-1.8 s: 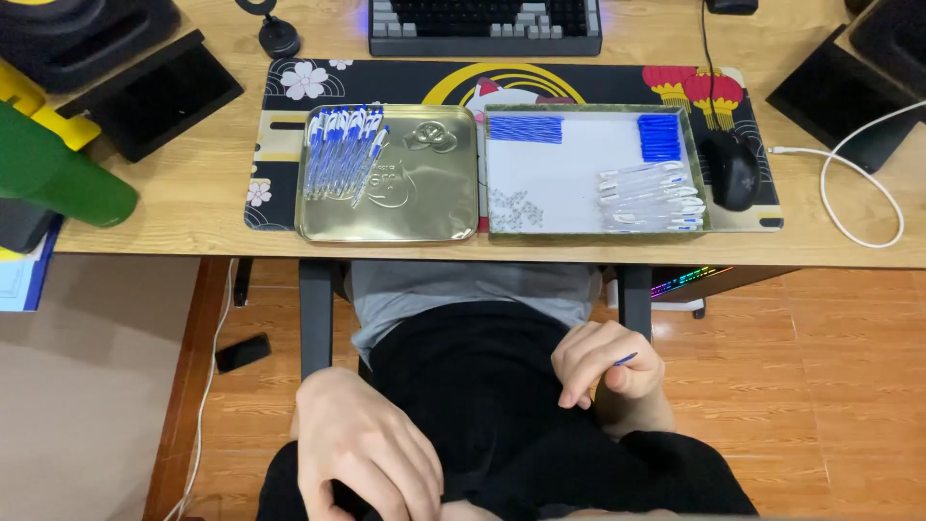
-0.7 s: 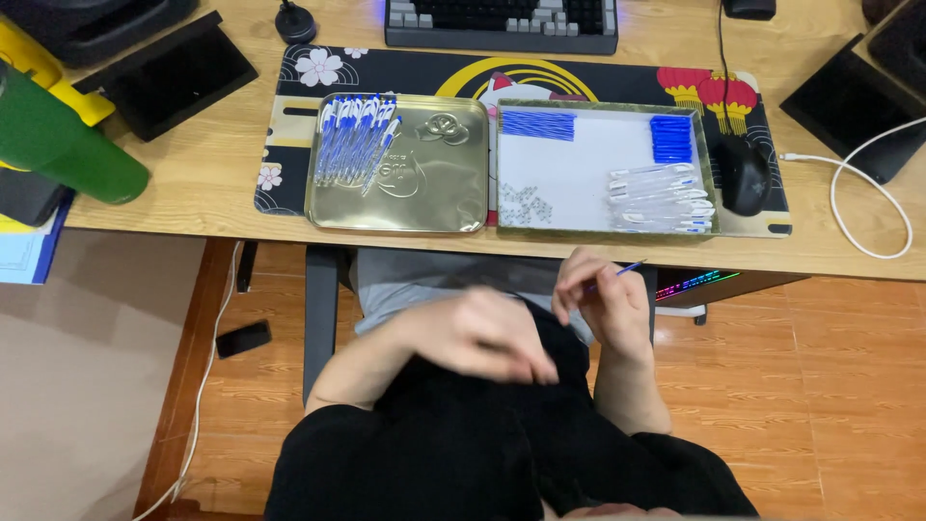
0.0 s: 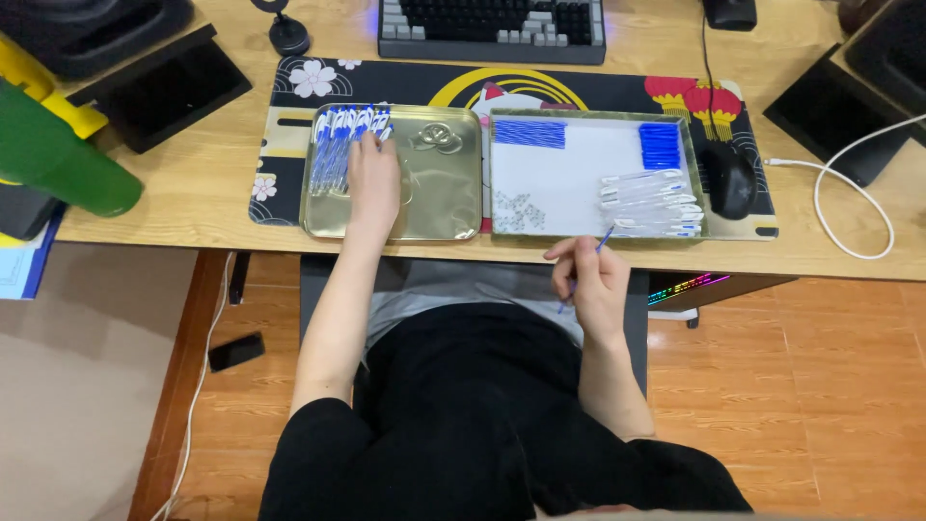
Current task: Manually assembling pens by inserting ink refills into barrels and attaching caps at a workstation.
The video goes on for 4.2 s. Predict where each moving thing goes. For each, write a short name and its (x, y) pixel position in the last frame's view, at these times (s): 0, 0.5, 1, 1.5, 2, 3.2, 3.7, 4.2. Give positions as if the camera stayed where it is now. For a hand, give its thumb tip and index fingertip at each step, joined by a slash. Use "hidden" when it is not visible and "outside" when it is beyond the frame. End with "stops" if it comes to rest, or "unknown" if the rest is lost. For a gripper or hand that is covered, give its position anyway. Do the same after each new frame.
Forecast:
thin blue ink refill: (586, 266) (574, 251) (545, 239) (545, 237) (552, 244) (557, 227) (566, 228) (587, 246)
clear pen barrel with white clip: (402, 156) (418, 151) (505, 248) (501, 252) (509, 237) (516, 241) (516, 241) (517, 250)
blue pen clicker: hidden (418, 127) (485, 201) (484, 209) (502, 210) (502, 217) (525, 222) (541, 229)
left hand: (388, 156)/(388, 155) (406, 167)/(404, 142) (497, 231)/(502, 213) (494, 234)/(503, 223) (501, 227)/(514, 219) (512, 236)/(505, 217) (522, 243)/(515, 223) (528, 247)/(522, 234)
right hand: (586, 237)/(549, 256) (584, 221)/(547, 246) (524, 238)/(518, 233) (531, 236)/(521, 235) (525, 238)/(515, 233) (540, 225)/(529, 228) (543, 231)/(531, 224) (535, 234)/(541, 226)

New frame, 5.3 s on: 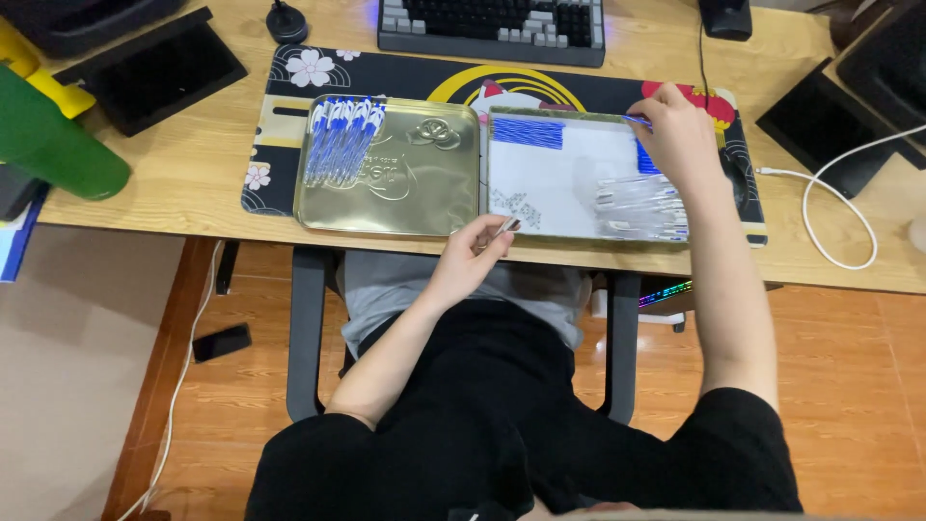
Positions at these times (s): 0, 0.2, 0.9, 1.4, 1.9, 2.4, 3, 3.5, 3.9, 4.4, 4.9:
thin blue ink refill: (641, 122) (635, 125) (652, 133) (647, 128) (540, 230) (576, 198) (589, 135) (576, 167) (565, 156) (537, 173) (532, 183)
clear pen barrel with white clip: (501, 234) (501, 236) (514, 243) (512, 240) (491, 221) (529, 208) (543, 118) (546, 138) (548, 135) (528, 158) (514, 158)
thin blue ink refill: hidden hidden hidden hidden hidden hidden (516, 199) (511, 198) (505, 185) (470, 169) (488, 176)
left hand: (510, 236)/(516, 226) (509, 239)/(516, 229) (522, 250)/(529, 238) (518, 245)/(528, 239) (478, 218)/(482, 202) (472, 212)/(489, 206) (506, 231)/(510, 220) (500, 230)/(506, 219) (493, 224)/(498, 213) (466, 206)/(470, 195) (485, 217)/(488, 209)
right hand: (630, 121)/(636, 112) (638, 128)/(634, 122) (650, 137)/(649, 132) (627, 125)/(633, 122) (515, 240)/(502, 225) (546, 212)/(539, 195) (530, 140)/(522, 132) (525, 178)/(515, 170) (540, 167)/(537, 158) (526, 194)/(529, 191) (507, 184)/(501, 178)

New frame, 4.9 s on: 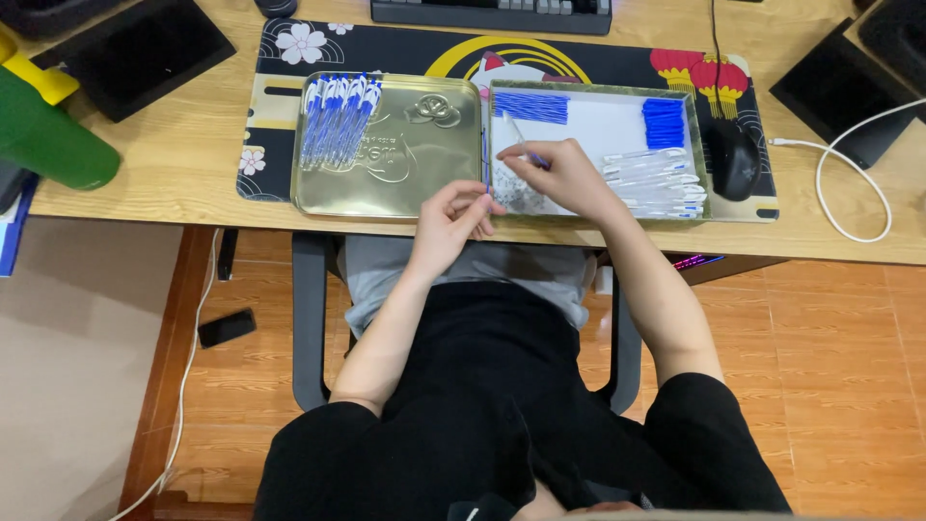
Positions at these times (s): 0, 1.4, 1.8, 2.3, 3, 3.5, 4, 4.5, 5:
thin blue ink refill: (535, 161) (535, 100) (656, 99) (663, 139) (648, 137) (633, 122) (587, 137) (549, 153) (564, 199)
clear pen barrel with white clip: (517, 135) (515, 87) (638, 85) (641, 158) hidden hidden hidden hidden hidden
thin blue ink refill: (489, 155) (512, 102) hidden hidden hidden hidden hidden hidden hidden
clear pen barrel with white clip: hidden hidden hidden hidden hidden hidden (380, 119) (490, 190) (511, 220)
blue pen clicker: hidden hidden hidden hidden hidden hidden (386, 94) (511, 182) (539, 203)
left hand: (487, 198)/(490, 189) (436, 180)/(441, 173) (447, 182)/(452, 180) (455, 187)/(461, 184) (424, 165)/(431, 156) (389, 150)/(384, 140) (384, 151)/(378, 148) (478, 200)/(497, 178) (521, 230)/(529, 210)
right hand: (510, 162)/(503, 156) (527, 110)/(537, 103) (644, 109)/(654, 113) (649, 159)/(650, 163) (630, 144)/(670, 162) (616, 123)/(645, 151) (581, 144)/(571, 138) (528, 176)/(526, 143) (546, 196)/(524, 189)

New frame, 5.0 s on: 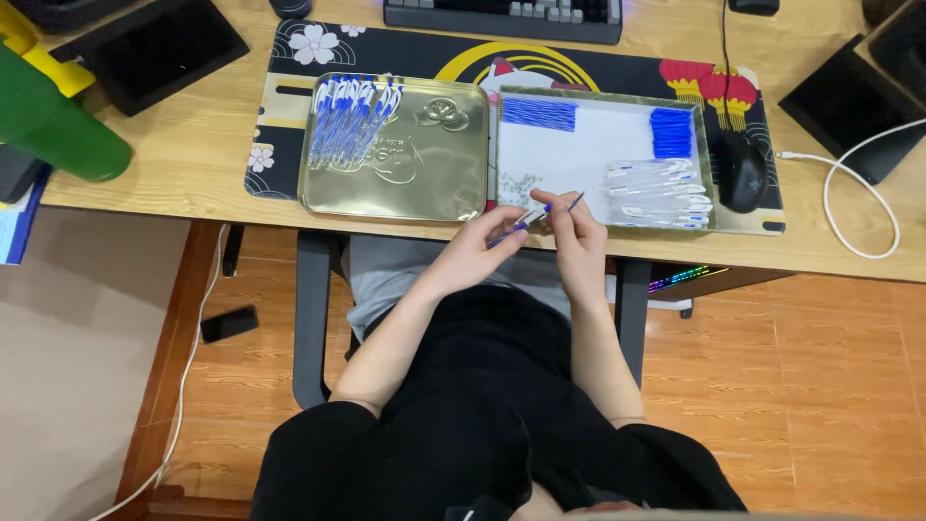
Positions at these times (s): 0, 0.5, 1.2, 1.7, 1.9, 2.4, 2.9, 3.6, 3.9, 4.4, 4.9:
thin blue ink refill: (572, 205) (586, 214) (572, 221) (566, 237) (566, 238) (563, 245) (565, 228) (589, 213) (568, 229) (601, 214) (636, 121)
clear pen barrel with white clip: (518, 224) (513, 227) (511, 198) (514, 216) (515, 213) (506, 212) (512, 221) (515, 225) (520, 238) (520, 234) (514, 220)
blue pen clicker: (547, 208) (538, 209) (517, 174) (512, 183) (505, 191) (486, 190) (496, 208) (522, 211) (540, 223) (549, 218) (607, 117)
left hand: (528, 234)/(536, 215) (527, 235)/(530, 223) (503, 212)/(506, 201) (514, 220)/(517, 202) (515, 223)/(513, 206) (511, 217)/(507, 203) (519, 229)/(511, 209) (528, 242)/(512, 225) (530, 244)/(520, 232) (530, 236)/(527, 225) (522, 229)/(520, 219)
right hand: (554, 202)/(532, 194) (572, 200)/(543, 218) (546, 210)/(537, 206) (531, 223)/(524, 215) (531, 225)/(524, 216) (529, 221)/(522, 215) (526, 223)/(526, 216) (570, 216)/(549, 208) (527, 229)/(529, 217) (561, 213)/(556, 206) (601, 121)/(598, 118)

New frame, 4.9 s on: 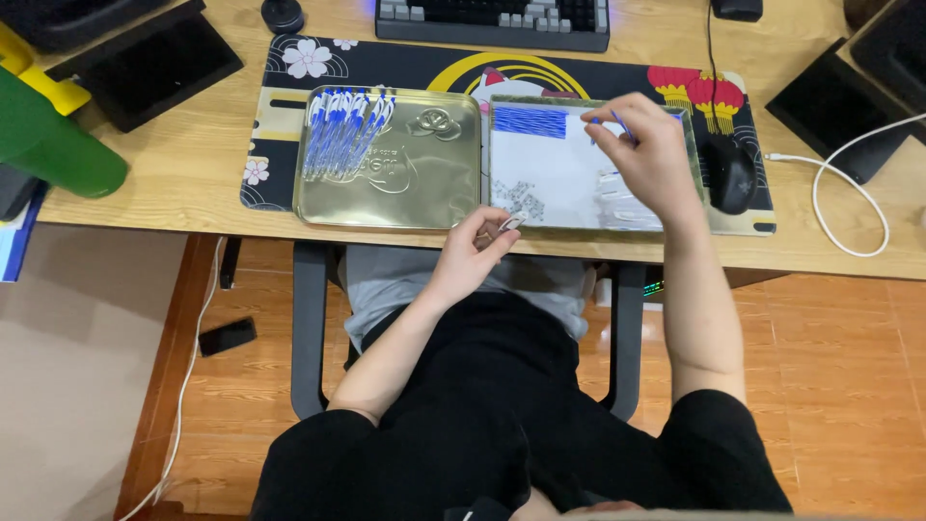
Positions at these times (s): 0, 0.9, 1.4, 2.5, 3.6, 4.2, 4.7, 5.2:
thin blue ink refill: (624, 126) hidden hidden (560, 220) (579, 180) (680, 119) (639, 175) (667, 183)
clear pen barrel with white clip: (506, 226) (501, 228) (502, 225) (496, 234) (531, 175) (626, 86) (630, 180) (651, 200)
left hand: (515, 234)/(512, 225) (513, 235)/(509, 225) (512, 233)/(508, 223) (490, 216)/(489, 178) (513, 231)/(507, 213) (504, 229)/(510, 216) (498, 222)/(504, 212) (504, 226)/(508, 214)
right hand: (589, 126)/(586, 124) (657, 118)/(646, 111) (657, 113)/(649, 114) (546, 219)/(534, 209) (523, 183)/(519, 172) (621, 99)/(629, 61) (631, 186)/(627, 182) (658, 199)/(653, 201)

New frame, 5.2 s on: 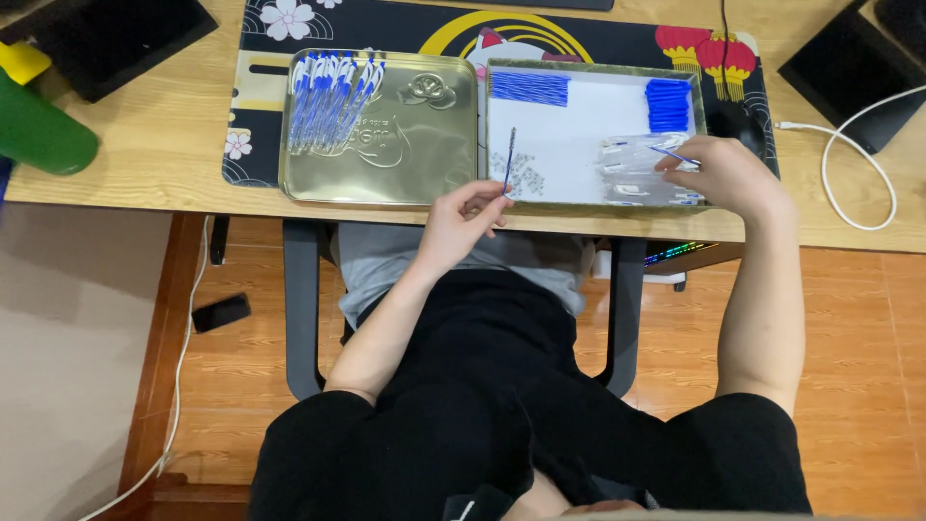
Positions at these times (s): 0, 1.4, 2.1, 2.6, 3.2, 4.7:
thin blue ink refill: (676, 156) (530, 135) (546, 134) (578, 63) hidden (528, 233)
thin blue ink refill: (509, 162) (514, 169) (496, 148) (536, 58) (515, 77) hidden
left hand: (504, 203)/(508, 190) (501, 206)/(504, 189) (492, 194)/(496, 180) (485, 186)/(497, 182) (487, 195)/(500, 193) (500, 240)/(510, 237)
right hand: (665, 173)/(660, 175) (538, 146)/(533, 138) (505, 143)/(492, 141) (546, 68)/(543, 69) (526, 79)/(526, 77) (509, 239)/(503, 239)

